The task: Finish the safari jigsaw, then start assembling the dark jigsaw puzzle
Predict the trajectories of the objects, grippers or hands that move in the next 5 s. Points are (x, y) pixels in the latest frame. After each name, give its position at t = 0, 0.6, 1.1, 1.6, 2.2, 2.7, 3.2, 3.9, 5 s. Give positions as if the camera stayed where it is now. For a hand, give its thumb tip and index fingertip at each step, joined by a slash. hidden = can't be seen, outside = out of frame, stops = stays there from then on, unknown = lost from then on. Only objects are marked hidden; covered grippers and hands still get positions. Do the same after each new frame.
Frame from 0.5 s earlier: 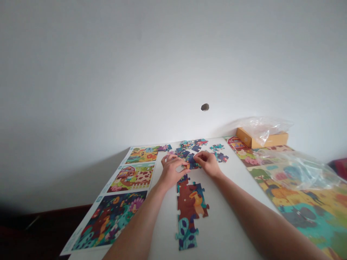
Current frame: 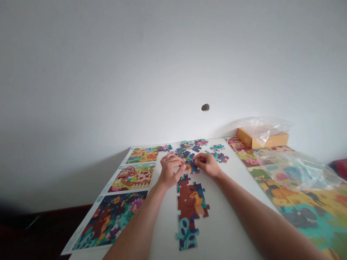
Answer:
dark blue jigsaw piece: (194, 169) (194, 177) (193, 178) (193, 178) (194, 178) (193, 178) (193, 178) (193, 177) (191, 167)
left hand: (185, 166)/(184, 171) (185, 170)/(184, 175) (184, 173)/(185, 175) (184, 173)/(185, 175) (185, 173)/(185, 176) (185, 173)/(185, 176) (185, 173)/(185, 175) (185, 173)/(185, 176) (184, 166)/(184, 169)
right hand: (194, 164)/(193, 162) (195, 171)/(192, 170) (195, 172)/(192, 170) (195, 173)/(193, 171) (195, 173)/(193, 171) (195, 173)/(193, 171) (195, 174)/(192, 171) (192, 176)/(191, 172) (192, 163)/(190, 161)

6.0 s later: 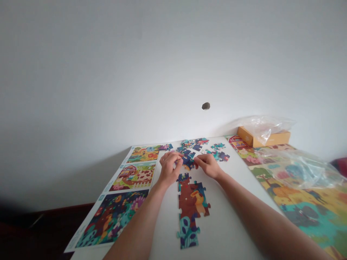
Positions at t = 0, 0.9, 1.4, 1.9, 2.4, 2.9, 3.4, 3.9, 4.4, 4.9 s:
dark blue jigsaw piece: (189, 163) (189, 163) (190, 162) (191, 161) (193, 173) (193, 176) stops
left hand: (181, 160)/(182, 163) (184, 161)/(184, 164) (186, 166)/(185, 164) (187, 165)/(186, 163) (184, 173)/(188, 168) (184, 173)/(187, 171) (184, 173)/(186, 173) (188, 174)/(187, 172) (190, 180)/(188, 173) (184, 173)/(187, 170)
right hand: (194, 158)/(197, 169) (192, 160)/(192, 158) (193, 160)/(196, 158) (195, 160)/(194, 156) (197, 169)/(195, 167) (197, 170)/(195, 170) (197, 172)/(195, 170) (196, 175)/(195, 170) stops

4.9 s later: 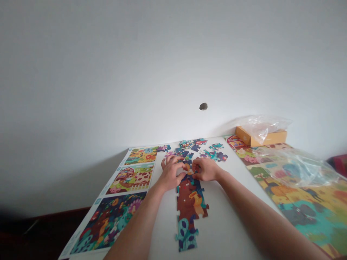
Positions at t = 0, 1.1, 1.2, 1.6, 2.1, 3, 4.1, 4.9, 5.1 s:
right hand: (195, 177)/(194, 171) (195, 177)/(195, 173) (195, 177)/(195, 173) (195, 177)/(195, 173) (195, 178)/(195, 173) (194, 178)/(195, 173) (191, 180)/(193, 173) (193, 183)/(189, 185) (192, 184)/(188, 185)

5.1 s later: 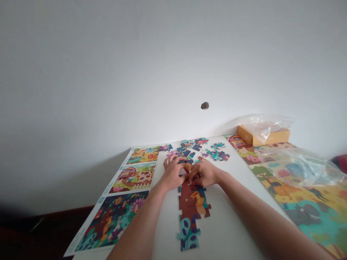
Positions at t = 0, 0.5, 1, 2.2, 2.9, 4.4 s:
orange and teal jigsaw piece: (203, 158) (203, 158) (203, 158) (200, 161) (200, 161) (188, 161)
left hand: (186, 176)/(186, 175) (186, 176)/(186, 174) (186, 175)/(186, 175) (187, 176)/(188, 175) (186, 168)/(187, 167) (187, 165)/(186, 161)
right hand: (194, 183)/(190, 184) (194, 185)/(190, 186) (194, 186)/(190, 186) (203, 160)/(202, 159) (199, 165)/(200, 159) (189, 161)/(190, 157)

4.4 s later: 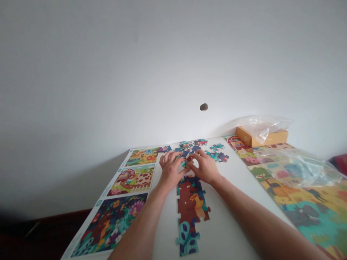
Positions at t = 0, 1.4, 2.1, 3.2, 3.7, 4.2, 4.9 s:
left hand: (186, 167)/(185, 163) (181, 161)/(183, 157) (181, 161)/(182, 157) (181, 162)/(182, 158) (181, 162)/(181, 158) (181, 162)/(182, 158) (186, 167)/(186, 164)
right hand: (188, 163)/(190, 159) (190, 161)/(190, 166) (193, 163)/(191, 169) (192, 162)/(192, 169) (192, 163)/(192, 169) (192, 162)/(192, 169) (192, 158)/(191, 156)

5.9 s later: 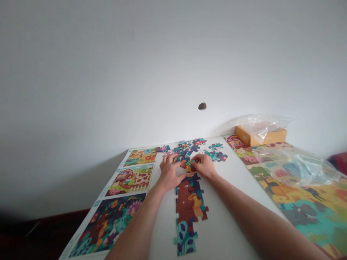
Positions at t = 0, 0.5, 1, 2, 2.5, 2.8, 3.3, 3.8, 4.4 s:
orange and teal jigsaw piece: (190, 168) (189, 170) (190, 170) (189, 168) (186, 161) (185, 160) (201, 157) hidden hidden
left hand: (183, 174)/(184, 169) (184, 174)/(184, 172) (184, 174)/(183, 174) (184, 174)/(185, 158) (183, 165)/(182, 167) (179, 161)/(180, 164) (173, 165)/(172, 161) (176, 165)/(176, 160) (178, 168)/(180, 163)
right hand: (194, 164)/(192, 162) (194, 165)/(192, 163) (195, 163)/(193, 164) (193, 162)/(192, 163) (191, 156)/(191, 158) (191, 156)/(191, 159) (205, 153)/(205, 151) (190, 168)/(187, 163) (188, 168)/(188, 163)

